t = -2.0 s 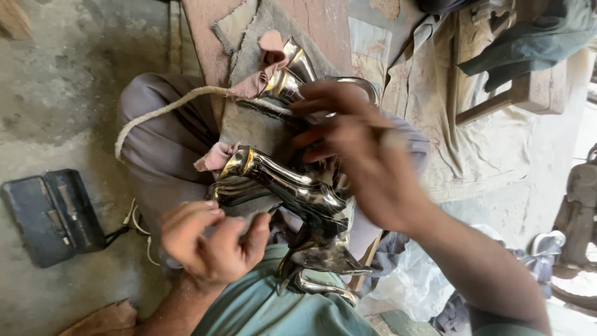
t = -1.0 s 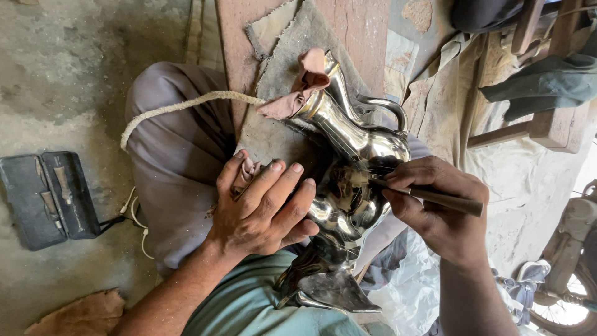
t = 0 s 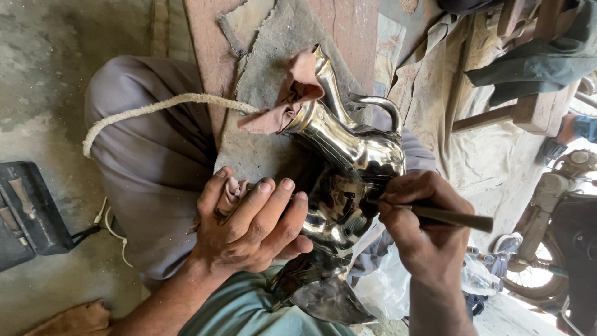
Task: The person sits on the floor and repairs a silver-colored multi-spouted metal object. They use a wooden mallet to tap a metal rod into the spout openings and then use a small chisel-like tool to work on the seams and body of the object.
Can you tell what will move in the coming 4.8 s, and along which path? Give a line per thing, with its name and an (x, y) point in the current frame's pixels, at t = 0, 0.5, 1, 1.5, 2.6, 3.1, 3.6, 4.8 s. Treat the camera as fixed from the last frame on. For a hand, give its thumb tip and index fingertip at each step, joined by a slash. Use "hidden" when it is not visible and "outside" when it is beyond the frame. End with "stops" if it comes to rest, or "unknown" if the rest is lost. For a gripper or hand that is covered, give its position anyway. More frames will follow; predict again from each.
shiny metal animal figurine: (345, 191) (343, 192) (343, 195) (348, 190) (365, 187) (371, 195) (376, 194) (384, 198)
small chisel-like engraving tool: (434, 214) (414, 254) (432, 215) (432, 194) (451, 214) (446, 229) (439, 236) (468, 232)
left hand: (311, 243)/(300, 197) (310, 243)/(297, 197) (310, 240)/(300, 195) (313, 238)/(303, 193) (321, 240)/(299, 195) (327, 240)/(304, 197) (334, 228)/(305, 192) (338, 226)/(309, 189)
right hand: (391, 207)/(394, 205) (378, 225)/(386, 230) (394, 210)/(397, 201) (394, 199)/(392, 182) (419, 207)/(420, 202) (414, 219)/(419, 217) (407, 227)/(413, 225) (430, 233)/(436, 223)

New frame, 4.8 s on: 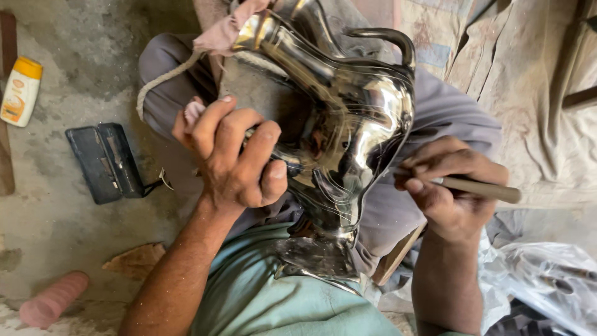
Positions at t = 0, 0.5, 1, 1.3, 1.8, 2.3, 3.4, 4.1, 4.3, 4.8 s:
shiny metal animal figurine: (347, 140) (320, 133) (307, 127) (307, 130) (311, 130) (326, 129) (346, 126) (356, 124) (350, 124) (338, 123)
small chisel-like engraving tool: (457, 184) (377, 195) (360, 188) (361, 198) (378, 203) (388, 209) (430, 208) (438, 197) (456, 171) (435, 108)
left hand: (279, 159)/(272, 131) (272, 164)/(272, 132) (272, 158)/(268, 131) (271, 157)/(268, 129) (271, 158)/(270, 128) (275, 159)/(274, 130) (282, 155)/(272, 126) (290, 143)/(277, 118) (287, 143)/(275, 118) (279, 146)/(272, 119)
right hand: (408, 183)/(418, 173) (331, 172)/(357, 169) (319, 163)/(345, 165) (317, 171)/(337, 170) (337, 174)/(343, 182) (339, 190)/(356, 187) (381, 194)/(394, 200) (395, 185)/(405, 190) (408, 173)/(417, 161) (383, 125)/(389, 110)

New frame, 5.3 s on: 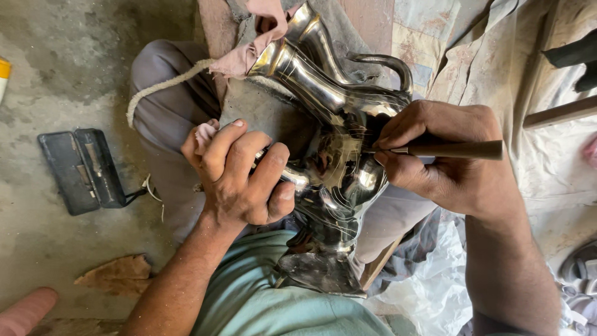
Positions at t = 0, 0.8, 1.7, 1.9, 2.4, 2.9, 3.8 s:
small chisel-like engraving tool: (434, 150) (447, 171) (445, 177) (449, 174) (448, 185) (439, 204) (425, 223)
right hand: (387, 159)/(393, 150) (399, 163)/(409, 162) (400, 169)/(409, 162) (399, 167)/(411, 160) (411, 172)/(414, 172) (401, 188)/(409, 188) (385, 205)/(400, 209)

